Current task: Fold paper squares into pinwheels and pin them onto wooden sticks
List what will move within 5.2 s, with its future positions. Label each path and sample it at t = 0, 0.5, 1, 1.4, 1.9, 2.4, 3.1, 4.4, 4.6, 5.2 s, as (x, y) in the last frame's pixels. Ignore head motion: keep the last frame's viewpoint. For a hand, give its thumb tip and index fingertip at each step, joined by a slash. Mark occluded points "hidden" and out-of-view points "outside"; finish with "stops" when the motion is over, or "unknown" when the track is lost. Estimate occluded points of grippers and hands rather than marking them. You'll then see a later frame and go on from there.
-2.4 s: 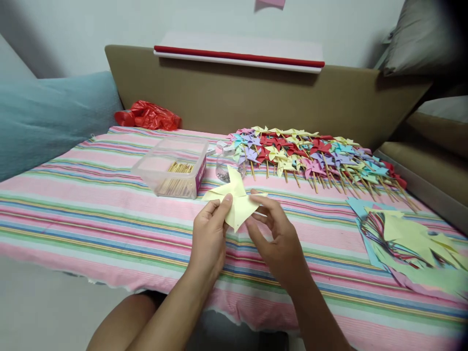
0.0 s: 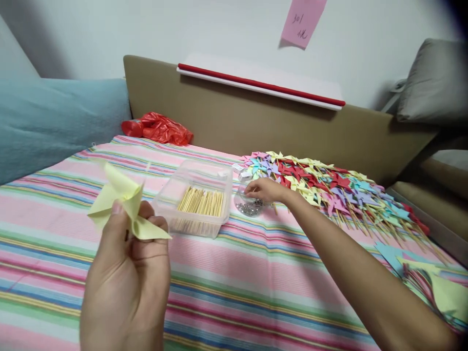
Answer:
yellow paper pinwheel: (126, 208) (145, 202) (163, 196) (257, 205) (294, 235) (329, 258) (367, 288) (376, 292) (375, 293) (383, 283)
small metal pin: hidden hidden hidden (327, 260) (339, 272) (360, 295) (368, 309) (377, 306) (374, 302) hidden
right hand: (249, 196)/(246, 197) (248, 203)/(246, 206) (285, 205)/(283, 207) (335, 256)/(332, 259) (329, 279)/(320, 256) (375, 304)/(368, 300) (380, 314)/(371, 310) (387, 313)/(382, 311) (387, 310)/(382, 306) (387, 288)/(377, 272)

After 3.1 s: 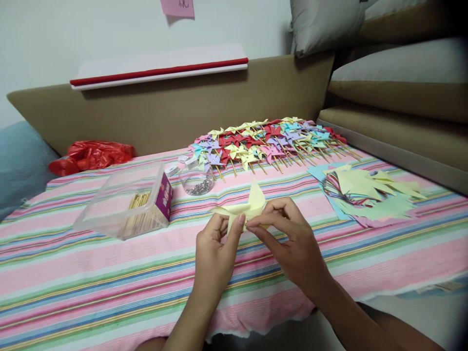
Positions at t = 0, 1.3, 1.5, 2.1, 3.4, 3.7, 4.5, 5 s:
yellow paper pinwheel: (246, 212) (251, 211) (251, 212) (270, 202) (271, 193) (297, 195) (303, 271) (296, 270)
thin wooden stick: hidden hidden hidden hidden hidden (212, 219) (278, 241) (279, 247)
left hand: (244, 218)/(244, 224) (250, 222)/(252, 227) (252, 226)/(254, 222) (214, 211)/(211, 207) unknown
right hand: (254, 224)/(247, 225) (256, 222)/(255, 222) (258, 219)/(258, 218) (266, 204)/(271, 196) (273, 195)/(277, 189) (302, 196)/(288, 186) (312, 259)/(335, 238) (311, 262)/(336, 242)

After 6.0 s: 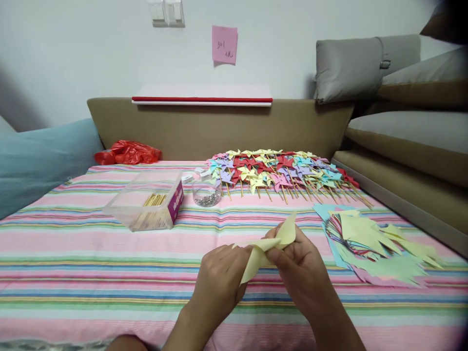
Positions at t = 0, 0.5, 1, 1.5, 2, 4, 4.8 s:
yellow paper pinwheel: (266, 247) (266, 243) (268, 229) (245, 213) (222, 209) hidden hidden
yellow paper sheet / pinwheel: (360, 231) (360, 231) (360, 231) (360, 231) (360, 231) (356, 221) (367, 229)
small metal pin: hidden hidden hidden (244, 212) (222, 208) hidden hidden
thin wooden stick: (262, 261) (257, 259) (253, 257) (240, 239) (227, 231) hidden hidden
left hand: (249, 262)/(256, 267) (250, 262)/(254, 275) (260, 263)/(263, 265) (248, 245)/(256, 251) (234, 236)/(244, 232) unknown
right hand: (268, 249)/(273, 237) (265, 243)/(269, 232) (271, 232)/(277, 221) (274, 227)/(278, 222) (233, 253)/(229, 264) (362, 211)/(370, 206) (362, 238)/(358, 234)

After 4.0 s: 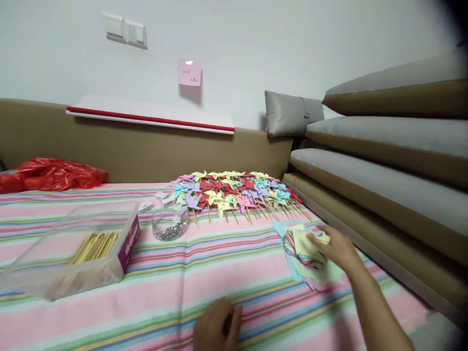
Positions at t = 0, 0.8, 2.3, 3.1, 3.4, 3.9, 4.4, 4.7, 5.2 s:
yellow paper sheet / pinwheel: (307, 242) (315, 247) (177, 328) (170, 322) (174, 323) (176, 333) (187, 317) (182, 323) (143, 339)
right hand: (310, 231)/(314, 225) (312, 254)/(309, 250) (208, 297)/(206, 281) (188, 323)/(191, 324) (188, 327)/(191, 329) (191, 327)/(195, 301) (196, 308)/(194, 296) (191, 315)/(188, 299) (188, 333)/(202, 291)

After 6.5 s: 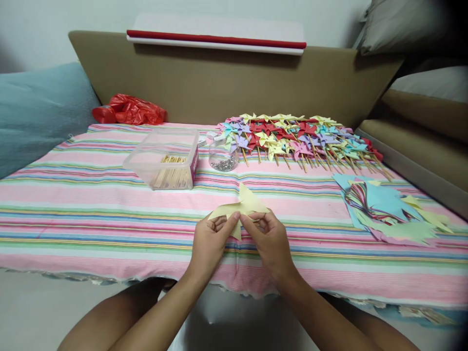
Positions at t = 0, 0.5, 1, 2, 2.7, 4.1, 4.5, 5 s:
yellow paper sheet / pinwheel: (241, 210) (246, 213) (252, 205) (231, 205) (241, 208) (250, 213) (253, 214) (254, 203)
left hand: (244, 213)/(241, 222) (246, 223)/(237, 201) (252, 221)/(247, 211) (231, 206)/(233, 206) (240, 212)/(239, 221) (245, 219)/(244, 228) (244, 217)/(243, 211) (242, 212)/(245, 233)
right hand: (242, 216)/(252, 219) (246, 221)/(244, 209) (251, 208)/(247, 204) (242, 219)/(240, 221) (244, 215)/(249, 218) (248, 219)/(249, 213) (251, 214)/(249, 210) (255, 203)/(251, 207)

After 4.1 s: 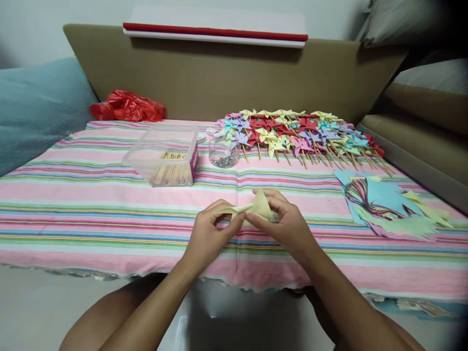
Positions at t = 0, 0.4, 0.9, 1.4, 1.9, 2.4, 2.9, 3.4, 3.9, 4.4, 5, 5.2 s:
yellow paper sheet / pinwheel: (250, 209) (253, 210) (254, 199) (240, 202) (231, 201) (240, 204) (241, 205) (239, 202) (227, 195) (236, 186) (228, 179) (223, 178)
left hand: (245, 215)/(244, 223) (244, 213)/(243, 206) (242, 207)/(245, 228) (238, 204)/(240, 208) (230, 200)/(231, 205) (239, 206)/(240, 211) (241, 208)/(242, 216) (237, 204)/(236, 214) (224, 193)/(227, 204) (225, 179)/(238, 191) (216, 174)/(230, 183) (213, 173)/(227, 180)
right hand: (248, 215)/(249, 209) (251, 210)/(249, 206) (255, 198)/(251, 202) (248, 205)/(249, 201) (239, 217)/(237, 216) (245, 208)/(247, 212) (245, 208)/(249, 213) (248, 200)/(255, 198) (283, 158)/(278, 150) (215, 150)/(217, 149) (219, 162)/(220, 160) (219, 162)/(220, 160)

